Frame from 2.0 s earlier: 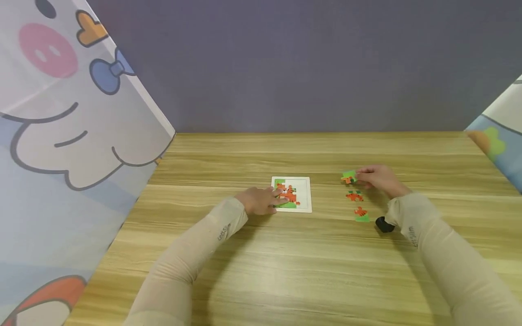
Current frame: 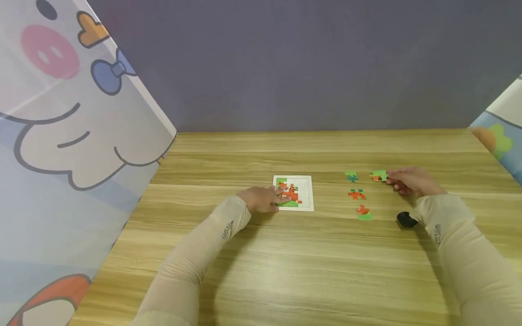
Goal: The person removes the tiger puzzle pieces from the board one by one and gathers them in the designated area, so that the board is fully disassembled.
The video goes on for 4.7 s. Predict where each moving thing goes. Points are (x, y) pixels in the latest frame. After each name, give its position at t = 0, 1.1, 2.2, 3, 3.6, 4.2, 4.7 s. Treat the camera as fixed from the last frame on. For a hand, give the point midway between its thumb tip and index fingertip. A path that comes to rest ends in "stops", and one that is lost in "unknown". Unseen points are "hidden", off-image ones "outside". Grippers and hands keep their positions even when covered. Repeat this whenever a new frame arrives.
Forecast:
right hand: (393, 174) (360, 172) (331, 176) (304, 177) (292, 180) (291, 183) (292, 185)

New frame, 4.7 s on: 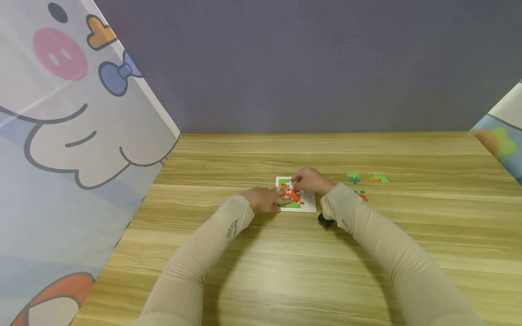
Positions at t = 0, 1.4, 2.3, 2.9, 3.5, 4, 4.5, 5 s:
orange tiger puzzle center piece: (295, 194) (295, 194) (296, 192) (300, 189) (319, 189) (338, 189) (361, 191) (380, 194)
right hand: (293, 187) (294, 190) (298, 189) (300, 186) (319, 182) (340, 181) (367, 183) (385, 185)

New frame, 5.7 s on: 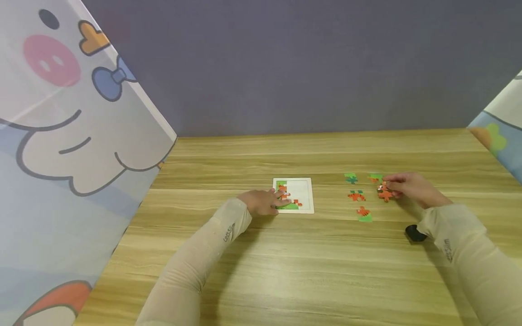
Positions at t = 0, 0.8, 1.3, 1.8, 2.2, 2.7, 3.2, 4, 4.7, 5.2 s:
left hand: (286, 210) (286, 210) (286, 210) (286, 210) (286, 206) (287, 196) stops
right hand: (390, 182) (391, 186) (390, 189) (385, 188) (359, 189) (326, 192) (307, 199) (298, 207) (297, 204) (305, 201)

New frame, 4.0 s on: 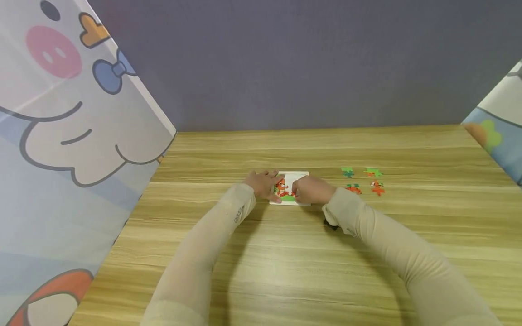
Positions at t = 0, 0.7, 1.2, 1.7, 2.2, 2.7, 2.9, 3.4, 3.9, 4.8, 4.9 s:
tiger paws puzzle edge piece: (290, 197) (290, 197) (296, 194) (314, 191) (333, 190) (352, 192) (364, 195) (383, 204) (387, 206) (383, 207) (383, 207)
right hand: (296, 200) (295, 197) (303, 195) (321, 192) (342, 192) (362, 193) (374, 194) (392, 202) (397, 202) (387, 200) (383, 198)

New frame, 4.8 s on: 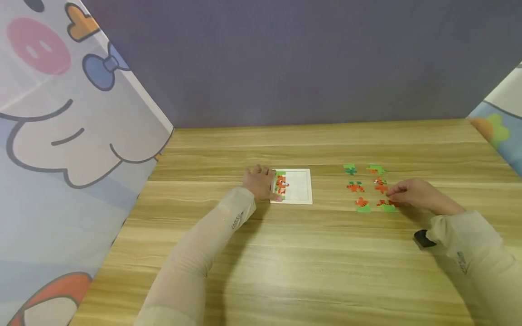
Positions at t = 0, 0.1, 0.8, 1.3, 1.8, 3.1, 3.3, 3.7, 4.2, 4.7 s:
left hand: (279, 186) (279, 186) (287, 206) (284, 211) (284, 212) unknown
right hand: (391, 198) (386, 196) (322, 176) (297, 177) (285, 182) (282, 175) stops

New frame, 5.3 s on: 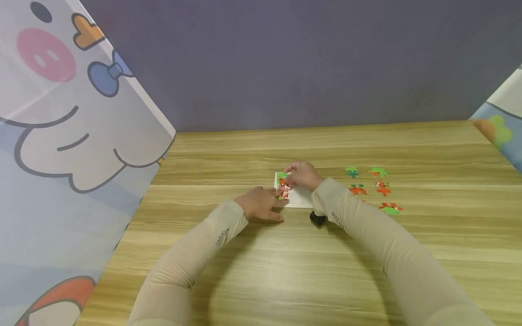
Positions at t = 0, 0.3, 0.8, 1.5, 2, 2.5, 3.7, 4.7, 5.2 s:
green and orange puzzle corner piece: (282, 177) (282, 178) (283, 177) (293, 175) (318, 172) (333, 172) (378, 168) hidden hidden
right hand: (285, 179) (285, 179) (286, 178) (296, 173) (322, 169) (338, 169) (386, 165) unknown

